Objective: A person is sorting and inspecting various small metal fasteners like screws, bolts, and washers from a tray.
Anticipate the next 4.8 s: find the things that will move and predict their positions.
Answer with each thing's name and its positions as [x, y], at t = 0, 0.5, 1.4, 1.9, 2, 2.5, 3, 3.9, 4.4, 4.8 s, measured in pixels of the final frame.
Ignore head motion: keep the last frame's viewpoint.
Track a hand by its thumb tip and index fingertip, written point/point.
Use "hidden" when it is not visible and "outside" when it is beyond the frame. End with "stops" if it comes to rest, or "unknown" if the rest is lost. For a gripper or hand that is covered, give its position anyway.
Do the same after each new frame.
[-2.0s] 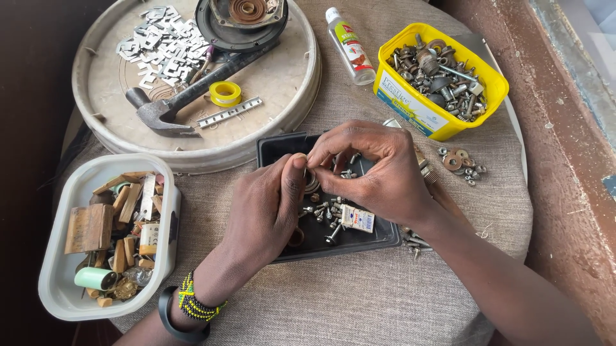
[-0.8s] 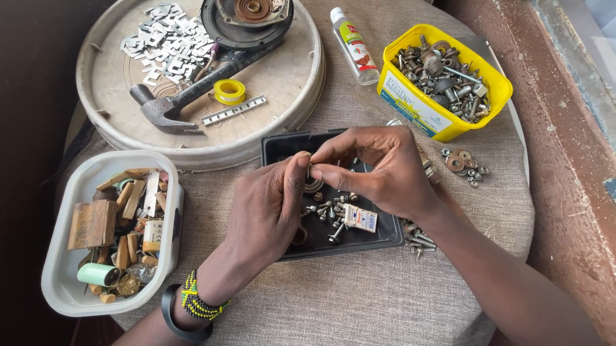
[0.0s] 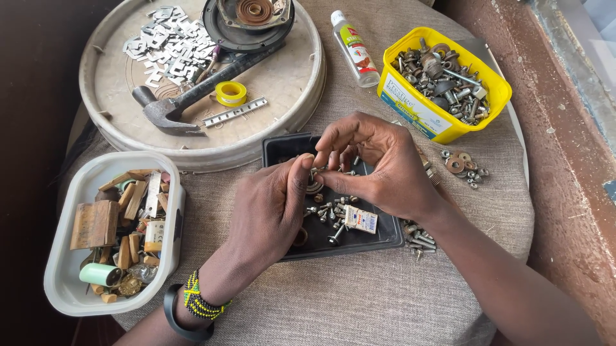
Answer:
left hand: [307, 164]/[307, 190] [304, 164]/[298, 195] [306, 163]/[298, 195] [305, 166]/[314, 177] [306, 164]/[310, 185] stops
right hand: [314, 178]/[320, 147] [316, 176]/[317, 140] [318, 170]/[324, 143] [311, 183]/[315, 146] [312, 180]/[313, 149] [320, 176]/[327, 176] [315, 182]/[316, 151] [314, 188]/[315, 148] [314, 178]/[318, 153] [313, 175]/[317, 140]

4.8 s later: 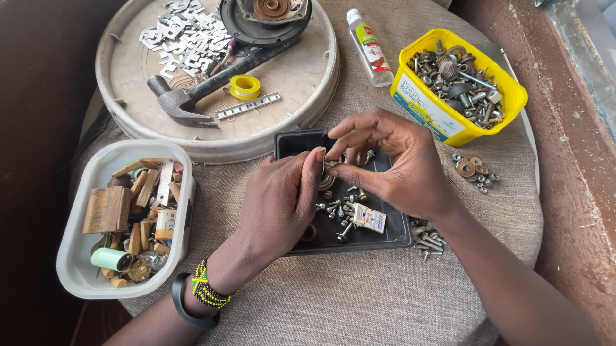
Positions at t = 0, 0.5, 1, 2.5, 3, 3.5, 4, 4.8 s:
right hand: [327, 171]/[333, 136] [326, 174]/[325, 157] [326, 182]/[329, 149] [326, 178]/[329, 151] [326, 176]/[328, 157] [326, 171]/[329, 166] [322, 181]/[327, 144] [327, 175]/[328, 159]

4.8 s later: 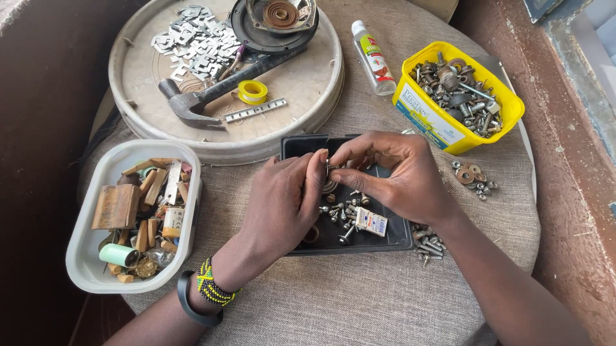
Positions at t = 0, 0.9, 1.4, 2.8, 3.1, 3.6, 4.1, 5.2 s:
small silver nut: [332, 166] [332, 166] [333, 165] [331, 162] [330, 165] [330, 163] [331, 164] [503, 174]
left hand: [322, 160]/[321, 180] [322, 151]/[323, 186] [321, 151]/[324, 186] [319, 150]/[323, 186] [318, 148]/[322, 186] [318, 150]/[320, 188] [317, 150]/[319, 186] [322, 160]/[301, 194]
right hand: [332, 177]/[333, 162] [337, 174]/[335, 161] [337, 175]/[334, 154] [334, 173]/[333, 152] [333, 170]/[332, 158] [336, 167]/[334, 158] [330, 176]/[333, 147] [504, 181]/[509, 167]

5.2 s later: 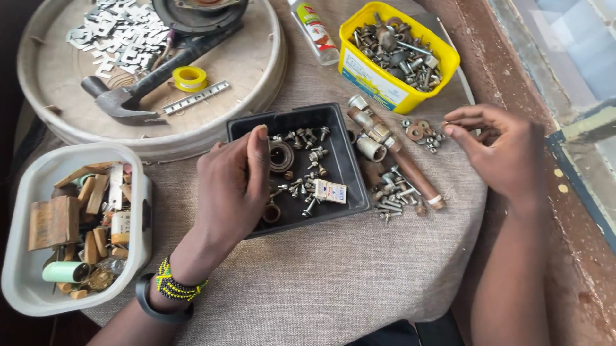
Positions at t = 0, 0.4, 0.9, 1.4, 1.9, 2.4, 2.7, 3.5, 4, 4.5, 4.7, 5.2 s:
small silver screw: [276, 137] [280, 137] [268, 142] [278, 153] [274, 152] hidden hidden [333, 229] [320, 214] [371, 223] [396, 236] [396, 236]
small silver nut: [446, 126] [433, 147] hidden hidden hidden hidden hidden hidden hidden hidden hidden hidden
flat silver washer: hidden hidden [269, 144] [280, 154] [276, 154] hidden hidden [330, 225] [335, 209] [368, 169] [380, 155] [405, 124]
left hand: [261, 136]/[248, 175] [274, 143]/[262, 177] [250, 138]/[271, 139] [268, 146]/[270, 171] [266, 144]/[279, 151] [264, 140]/[253, 168] [277, 147]/[268, 159] [330, 219]/[313, 215] [318, 226]/[323, 207] [318, 194]/[313, 184] [316, 188]/[313, 183] [324, 192]/[318, 185]
right hand: [447, 132]/[450, 118] [438, 148]/[441, 136] [264, 159]/[264, 140] [276, 173]/[278, 141] [281, 162]/[286, 152] [392, 160]/[381, 161] [401, 202]/[397, 192] [338, 233]/[339, 219] [344, 221]/[346, 201] [371, 233]/[370, 222] [425, 182]/[406, 179] [428, 122]/[425, 122]

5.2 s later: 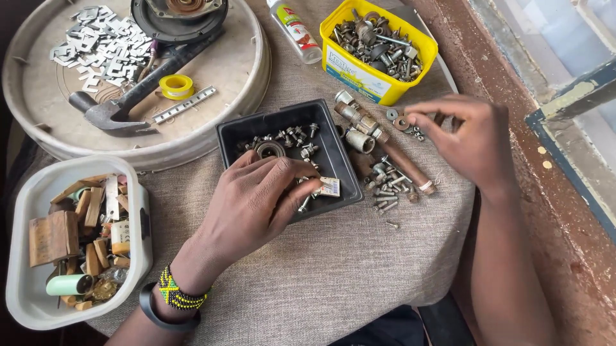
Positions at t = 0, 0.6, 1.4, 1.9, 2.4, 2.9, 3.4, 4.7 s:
small silver screw: [393, 224] [375, 215] hidden hidden hidden hidden hidden hidden
thick bolt with hex nut: hidden hidden hidden hidden [266, 122] [265, 126] [252, 128] [257, 138]
left hand: [317, 186]/[311, 179] [327, 208]/[303, 211] [275, 154]/[272, 180] [251, 139]/[242, 150] [277, 140]/[256, 123] [261, 145]/[260, 130] [245, 134]/[250, 159] [241, 132]/[247, 161]
right hand: [413, 112]/[409, 111] [375, 227]/[375, 212] [436, 166]/[438, 161] [316, 161]/[295, 141] [272, 132]/[259, 111] [258, 133]/[261, 111] [256, 138]/[256, 127] [260, 153]/[255, 131]

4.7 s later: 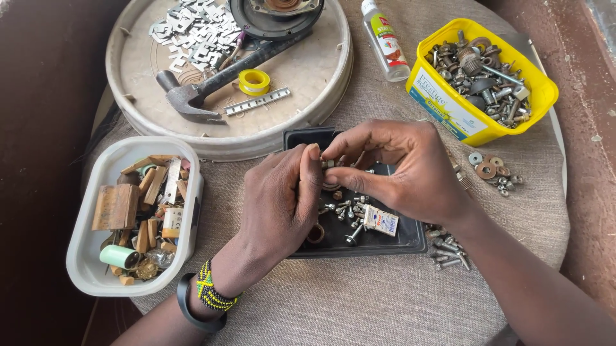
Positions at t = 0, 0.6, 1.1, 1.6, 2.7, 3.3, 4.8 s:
left hand: [314, 154]/[311, 184] [312, 152]/[309, 182] [310, 153]/[308, 182] [309, 153]/[307, 184] [310, 153]/[312, 166] [307, 150]/[309, 164] [308, 151]/[304, 166]
right hand: [327, 179]/[327, 155] [328, 179]/[332, 147] [323, 169]/[323, 153] [320, 173]/[322, 151] [332, 165]/[331, 147] [326, 172]/[329, 135] [327, 160]/[329, 144]

